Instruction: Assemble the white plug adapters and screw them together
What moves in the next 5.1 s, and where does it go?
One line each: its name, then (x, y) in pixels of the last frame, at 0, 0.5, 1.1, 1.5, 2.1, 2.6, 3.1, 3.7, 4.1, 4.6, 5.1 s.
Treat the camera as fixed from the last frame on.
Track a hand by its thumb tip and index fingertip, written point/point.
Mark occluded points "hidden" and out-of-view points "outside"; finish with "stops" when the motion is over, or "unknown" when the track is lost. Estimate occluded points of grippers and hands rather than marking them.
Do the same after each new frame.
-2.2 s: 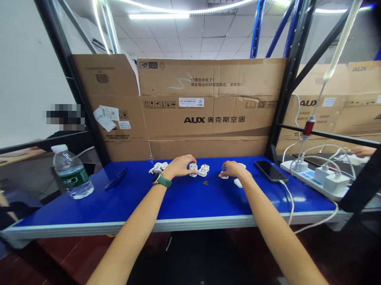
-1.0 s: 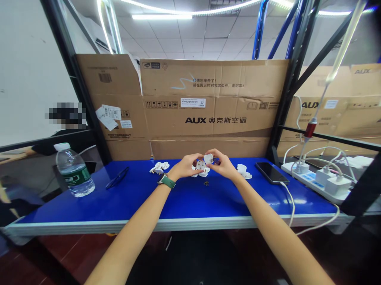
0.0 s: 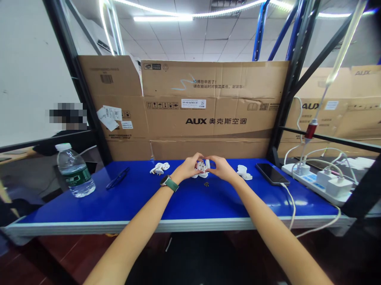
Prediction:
white plug base with pins: (201, 166) (203, 167) (201, 165) (203, 163) (207, 160) (209, 161) (209, 162) (207, 159) (207, 160) (206, 159) (203, 170)
white plug cover: (207, 164) (205, 166) (202, 163) (204, 162) (207, 163) (209, 163) (209, 163) (207, 162) (207, 163) (206, 162) (203, 174)
small purple screwdriver: hidden hidden hidden hidden (219, 177) (219, 177) (219, 176) (221, 177) (220, 179) (220, 178) (208, 178)
left hand: (204, 173)/(204, 159) (205, 173)/(206, 159) (204, 168)/(205, 156) (209, 171)/(206, 154) (208, 168)/(209, 157) (206, 168)/(209, 159) (206, 165)/(207, 161) (205, 165)/(206, 160) (206, 162)/(208, 160) (210, 166)/(207, 157) (204, 174)/(203, 167)
right hand: (206, 171)/(204, 160) (203, 173)/(205, 164) (202, 165)/(205, 164) (203, 163)/(206, 163) (210, 158)/(211, 161) (210, 160)/(210, 161) (208, 160)/(211, 164) (211, 159)/(210, 161) (212, 160)/(212, 161) (209, 161)/(211, 159) (203, 170)/(205, 168)

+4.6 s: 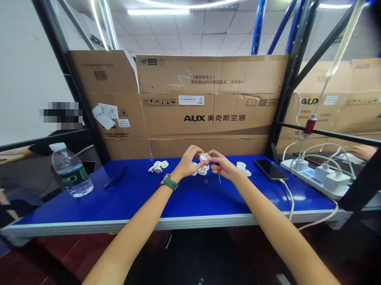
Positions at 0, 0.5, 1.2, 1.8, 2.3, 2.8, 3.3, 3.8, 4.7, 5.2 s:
white plug base with pins: (204, 157) (202, 168) (195, 181) (199, 180) stops
white plug cover: (204, 159) (202, 171) (196, 184) (199, 183) stops
small purple screwdriver: (219, 175) (207, 176) hidden hidden hidden hidden hidden hidden (202, 170) (201, 171)
left hand: (208, 164)/(205, 155) (203, 172)/(202, 165) (195, 188)/(197, 180) (199, 186)/(199, 178) stops
right hand: (208, 159)/(210, 156) (202, 167)/(204, 166) (210, 179)/(207, 180) (203, 174)/(198, 174) (201, 178)/(198, 179) (200, 178)/(198, 179) (201, 180)/(199, 181) (201, 178)/(198, 178) (210, 150)/(213, 162) (208, 154)/(210, 164)

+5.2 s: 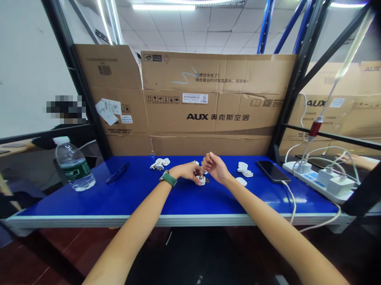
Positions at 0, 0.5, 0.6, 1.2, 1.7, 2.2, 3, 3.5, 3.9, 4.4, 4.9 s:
small purple screwdriver: (204, 169) (203, 166) (203, 165) (203, 165) (203, 164) (204, 163) (204, 164) (205, 165) (210, 157) stops
right hand: (211, 152)/(212, 163) (207, 155)/(201, 158) (206, 156)/(200, 154) (203, 160)/(201, 154) (205, 157)/(201, 152) (206, 158)/(201, 152) (203, 160)/(201, 155) (202, 160)/(204, 158) (208, 154)/(209, 149) (213, 151)/(209, 150) (212, 156)/(206, 152)

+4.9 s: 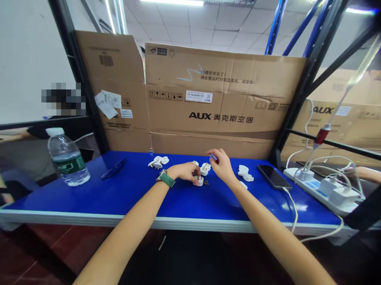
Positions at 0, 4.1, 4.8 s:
left hand: (198, 186)/(199, 178) (181, 158)/(180, 156) (168, 161)/(165, 159)
right hand: (213, 158)/(207, 153) (209, 173)/(209, 173) (229, 169)/(228, 168)

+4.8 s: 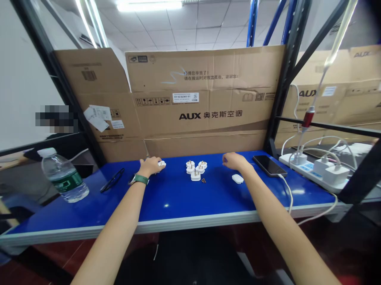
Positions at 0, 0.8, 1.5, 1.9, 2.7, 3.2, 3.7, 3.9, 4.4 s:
white plug base with pins: (161, 164) (179, 159) (191, 167) (192, 167) (191, 168) (194, 166) (195, 165) stops
white plug cover: (233, 161) (226, 160) (210, 157) (203, 161) (197, 167) (195, 163) (196, 161) stops
left hand: (165, 165)/(162, 163) (180, 163)/(182, 158) (193, 172)/(194, 164) (194, 172)/(196, 164) (196, 173)/(197, 166) (196, 169)/(196, 162) (197, 166)/(197, 161) (197, 168)/(196, 166) (192, 163)/(196, 160)
right hand: (225, 165)/(224, 163) (227, 163)/(225, 158) (211, 153)/(204, 154) (205, 159)/(205, 159) (199, 163)/(199, 162) (198, 169)/(198, 163) (197, 169)/(198, 165) (199, 170)/(200, 168) (200, 165)/(201, 168)

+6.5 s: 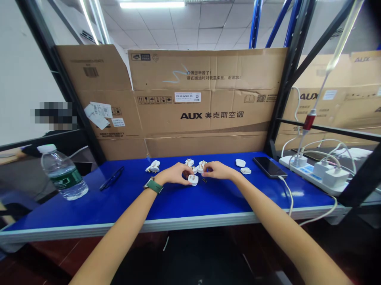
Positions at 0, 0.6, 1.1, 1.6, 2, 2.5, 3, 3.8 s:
left hand: (191, 184)/(194, 179) (190, 186)/(191, 180) (194, 188)/(193, 180) (194, 187)/(200, 174) (195, 189)/(197, 176) (197, 189)/(197, 179) stops
right hand: (204, 175)/(205, 175) (200, 175)/(198, 175) (200, 174)/(200, 174) (202, 167)/(199, 167) (198, 175)/(197, 174) (198, 179)/(196, 179) stops

